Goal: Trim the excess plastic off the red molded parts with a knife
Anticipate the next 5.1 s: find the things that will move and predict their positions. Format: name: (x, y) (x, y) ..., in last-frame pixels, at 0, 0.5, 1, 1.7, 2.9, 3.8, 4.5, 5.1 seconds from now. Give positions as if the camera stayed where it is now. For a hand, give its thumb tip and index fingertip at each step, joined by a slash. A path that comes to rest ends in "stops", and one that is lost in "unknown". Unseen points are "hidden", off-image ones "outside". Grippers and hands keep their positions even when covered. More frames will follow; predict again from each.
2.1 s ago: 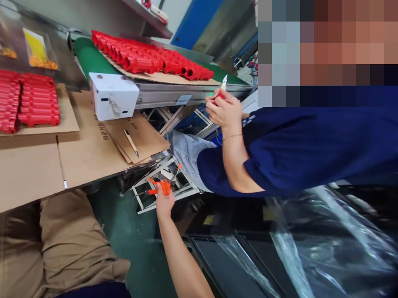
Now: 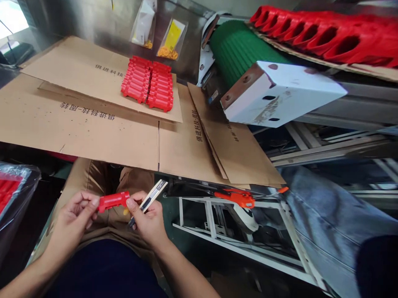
cream utility knife: (148, 202) (147, 207) (152, 263) (147, 251) (141, 255) (146, 251) stops
red molded plastic part: (113, 201) (106, 199) (99, 202) (98, 200) (101, 212) (92, 201) (92, 203) (90, 204)
left hand: (100, 199)/(97, 202) (104, 198)/(96, 189) (98, 190)/(102, 177) (96, 190)/(97, 183) (101, 197)/(110, 193) (90, 200)/(80, 193) (91, 202)/(80, 193) (89, 203)/(80, 196)
right hand: (125, 199)/(126, 206) (119, 204)/(118, 210) (130, 226)/(125, 213) (115, 229)/(105, 223) (103, 239)/(93, 239) (116, 219)/(110, 213) (116, 219)/(109, 214) (116, 223)/(109, 216)

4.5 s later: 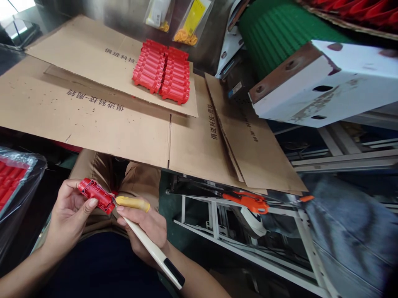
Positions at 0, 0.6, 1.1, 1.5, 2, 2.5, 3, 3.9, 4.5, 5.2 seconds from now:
cream utility knife: (151, 247) (150, 249) (153, 247) (159, 222) (162, 235) (142, 243) (142, 247) (144, 243) (153, 190) (149, 243)
red molded plastic part: (97, 195) (95, 197) (94, 198) (96, 198) (94, 194) (96, 202) (97, 200) (99, 204) (104, 217) (87, 202)
left hand: (96, 196)/(85, 186) (94, 198)/(85, 189) (94, 197)/(85, 188) (97, 195)/(88, 183) (93, 195)/(85, 186) (101, 204)/(96, 200) (103, 205)/(96, 199) (104, 205)/(98, 200) (101, 201)/(108, 188) (97, 202)/(90, 191)
right hand: (122, 217)/(115, 211) (122, 221)/(115, 213) (121, 221)/(116, 217) (123, 212)/(121, 210) (123, 228)/(120, 223) (112, 213)/(105, 207) (114, 211)/(106, 207) (114, 214)/(107, 210) (120, 194)/(120, 195) (117, 220)/(111, 209)

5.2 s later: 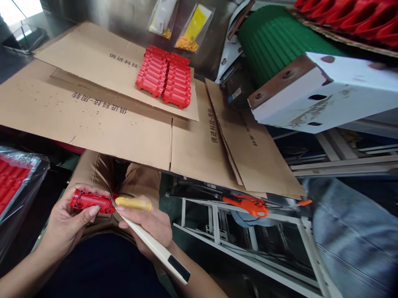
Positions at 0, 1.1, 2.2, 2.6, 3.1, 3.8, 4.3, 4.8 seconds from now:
cream utility knife: (152, 243) (161, 267) (179, 228) (159, 233) (154, 216) (160, 198) (217, 210) (165, 206)
red molded plastic part: (93, 202) (96, 199) (96, 205) (103, 205) outside (10, 62) stops
red molded plastic part: (149, 88) (149, 88) (149, 88) (149, 88) (149, 88) (149, 88) (133, 156) (119, 195)
left hand: (101, 202)/(94, 192) (100, 200)/(92, 193) (104, 208)/(90, 196) (106, 208)/(99, 189) (12, 84)/(3, 85) (91, 55)/(90, 40) (141, 154)/(135, 150) (115, 195)/(107, 192)
right hand: (120, 221)/(115, 210) (116, 266)/(112, 261) (145, 201)/(141, 191) (127, 211)/(122, 201) (133, 204)/(127, 195) (140, 190)/(136, 188) (179, 190)/(175, 184) (139, 193)/(138, 204)

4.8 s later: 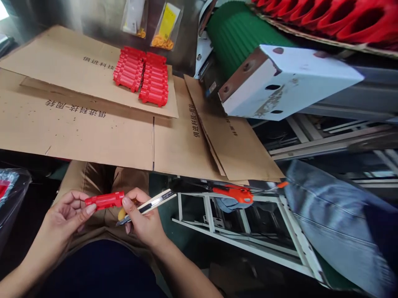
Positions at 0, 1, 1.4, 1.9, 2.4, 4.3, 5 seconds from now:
cream utility knife: (149, 206) (140, 216) (136, 221) (144, 249) (139, 248) (167, 230) (136, 257)
red molded plastic part: (104, 201) (105, 200) (94, 201) (90, 192) (92, 200) (88, 217) (95, 208)
left hand: (97, 202)/(91, 200) (90, 200)/(91, 192) (97, 196)/(84, 187) (87, 187)/(88, 176) (88, 192)/(89, 181) (77, 200)/(79, 188) (95, 194)/(108, 188)

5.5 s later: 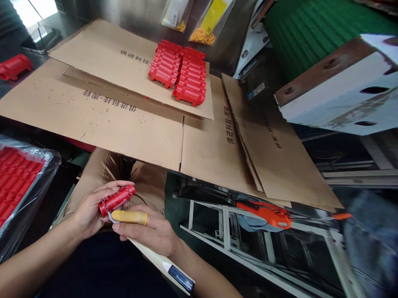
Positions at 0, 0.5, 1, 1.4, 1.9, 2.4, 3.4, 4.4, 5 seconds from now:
cream utility knife: (157, 259) (156, 257) (163, 258) (161, 242) (162, 244) (156, 254) (171, 218) (146, 202) (168, 239)
red molded plastic part: (117, 200) (117, 200) (113, 184) (108, 189) (107, 191) (106, 191) (108, 195) stops
left hand: (120, 188)/(129, 184) (121, 188)/(129, 185) (111, 180)/(105, 172) (109, 190)/(97, 183) (108, 190)/(96, 184) (109, 192)/(95, 184) (106, 193)/(101, 180) (106, 190)/(104, 178) (102, 192)/(97, 179)
right hand: (119, 238)/(110, 222) (121, 235)/(112, 221) (121, 236)/(113, 230) (133, 212)/(128, 202) (134, 213)/(129, 205) (131, 215)/(121, 208) (137, 206)/(132, 204) (140, 198)/(131, 203) (133, 222)/(128, 215)

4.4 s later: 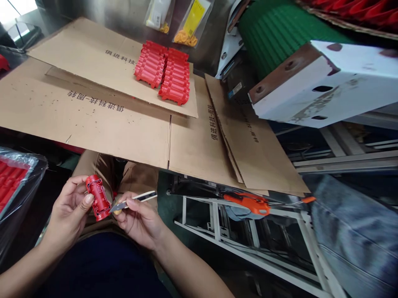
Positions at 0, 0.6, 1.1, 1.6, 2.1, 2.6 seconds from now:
cream utility knife: (135, 200) (156, 234) (147, 251) (153, 258) (148, 251) (145, 264)
red molded plastic part: (98, 197) (95, 197) (95, 195) (90, 190) (89, 195) (96, 196)
left hand: (94, 192)/(92, 180) (91, 193)/(85, 181) (92, 189)/(87, 181) (89, 192)/(79, 185) (91, 196)/(80, 193) (95, 200)/(87, 193)
right hand: (128, 197)/(121, 203) (122, 221)/(117, 215) (117, 219)/(111, 211) (111, 245)/(103, 238) (119, 217)/(112, 205) (107, 229)/(101, 220)

